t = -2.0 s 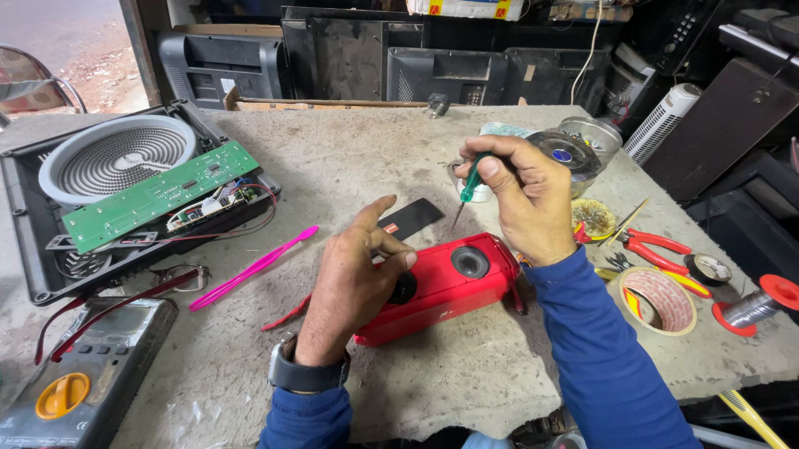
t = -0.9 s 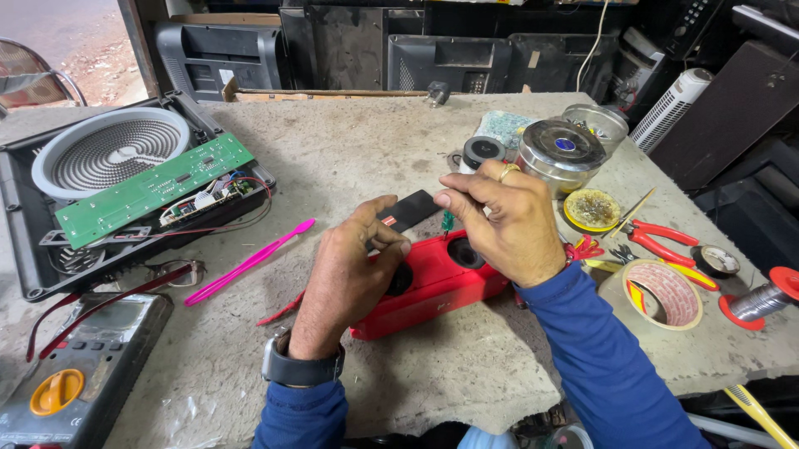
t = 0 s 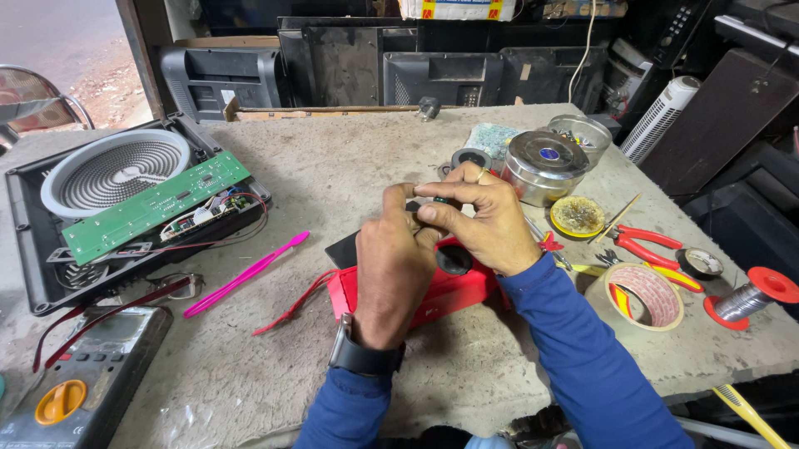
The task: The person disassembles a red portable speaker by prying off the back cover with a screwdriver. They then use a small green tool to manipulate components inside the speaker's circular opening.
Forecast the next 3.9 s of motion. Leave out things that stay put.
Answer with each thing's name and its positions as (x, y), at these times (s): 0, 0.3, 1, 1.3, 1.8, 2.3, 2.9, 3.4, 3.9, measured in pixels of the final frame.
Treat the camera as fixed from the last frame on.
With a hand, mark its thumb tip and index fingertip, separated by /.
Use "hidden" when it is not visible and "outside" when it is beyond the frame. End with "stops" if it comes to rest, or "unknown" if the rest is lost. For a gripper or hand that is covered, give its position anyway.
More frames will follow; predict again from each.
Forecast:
left hand: (433, 222)/(413, 187) (442, 231)/(386, 159) (434, 227)/(396, 165) (446, 226)/(395, 160) (450, 225)/(395, 162) (448, 224)/(398, 163) (442, 225)/(410, 170) (437, 228)/(405, 172) (437, 227)/(404, 178)
right hand: (424, 214)/(421, 185) (437, 203)/(426, 177) (433, 202)/(423, 188) (433, 205)/(432, 183) (439, 201)/(433, 184) (436, 201)/(434, 182) (437, 203)/(427, 186) (437, 201)/(423, 187) (435, 207)/(425, 187)

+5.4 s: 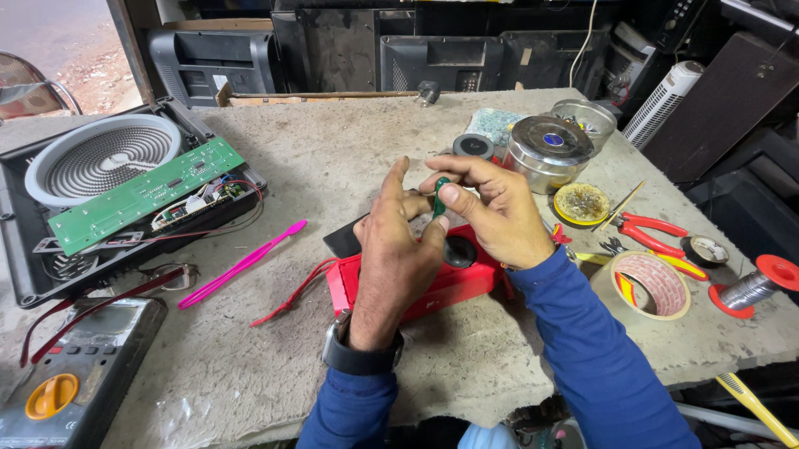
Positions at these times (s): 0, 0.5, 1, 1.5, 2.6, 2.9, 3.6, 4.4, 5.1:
green-handled screwdriver: (438, 205) (436, 211) (441, 204) (497, 176) (479, 206) (482, 210) (483, 232) stops
red portable speaker: (423, 273) (422, 273) (418, 274) (417, 274) (418, 270) (418, 270) (405, 297) stops
left hand: (448, 224)/(398, 156) (440, 223)/(398, 165) (440, 238)/(416, 185) (434, 231)/(428, 201) (483, 297)/(439, 186) (484, 296)/(441, 191) (475, 335)/(438, 237) (476, 252)/(463, 198) (487, 250)/(453, 204)
right hand: (442, 193)/(430, 168) (439, 209)/(429, 177) (454, 187)/(442, 161) (506, 154)/(503, 133) (477, 187)/(468, 165) (472, 192)/(481, 175) (528, 176)/(501, 145) (508, 136)/(470, 201) (480, 218)/(481, 199)

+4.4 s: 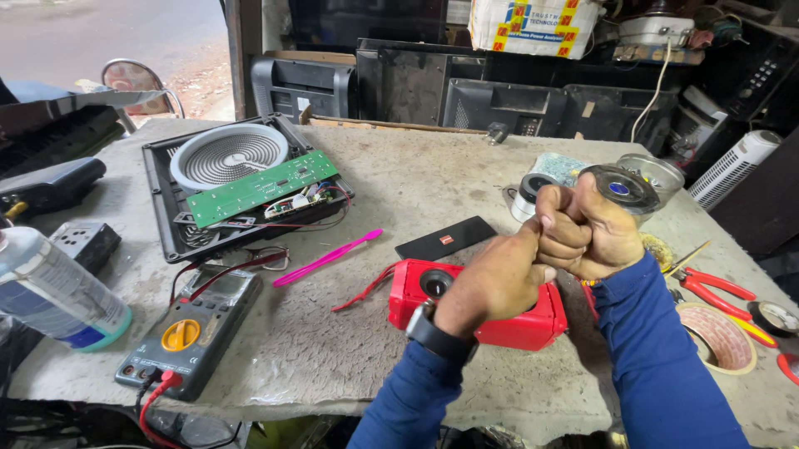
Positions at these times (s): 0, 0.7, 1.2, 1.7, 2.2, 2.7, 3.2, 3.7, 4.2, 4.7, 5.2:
green-handled screwdriver: (555, 256) (551, 257) (567, 242) (557, 260) (559, 251) (563, 249) (555, 262) (562, 250) stops
left hand: (552, 270)/(543, 222) (562, 270)/(535, 226) (566, 270)/(534, 206) (569, 273)/(517, 191) (581, 272)/(537, 191) (573, 270)/(533, 202) (575, 281)/(513, 196) (577, 274)/(534, 188) (570, 269)/(532, 194) (564, 276)/(528, 211) (568, 271)/(531, 194)
right hand: (596, 173)/(555, 224) (556, 243)/(558, 225) (559, 246)/(548, 229) (557, 246)/(547, 222) (570, 245)/(559, 219) (573, 246)/(561, 224) (559, 248)/(554, 224) (572, 244)/(563, 215) (578, 242)/(560, 219) (560, 256)/(553, 228) (566, 247)/(560, 215)

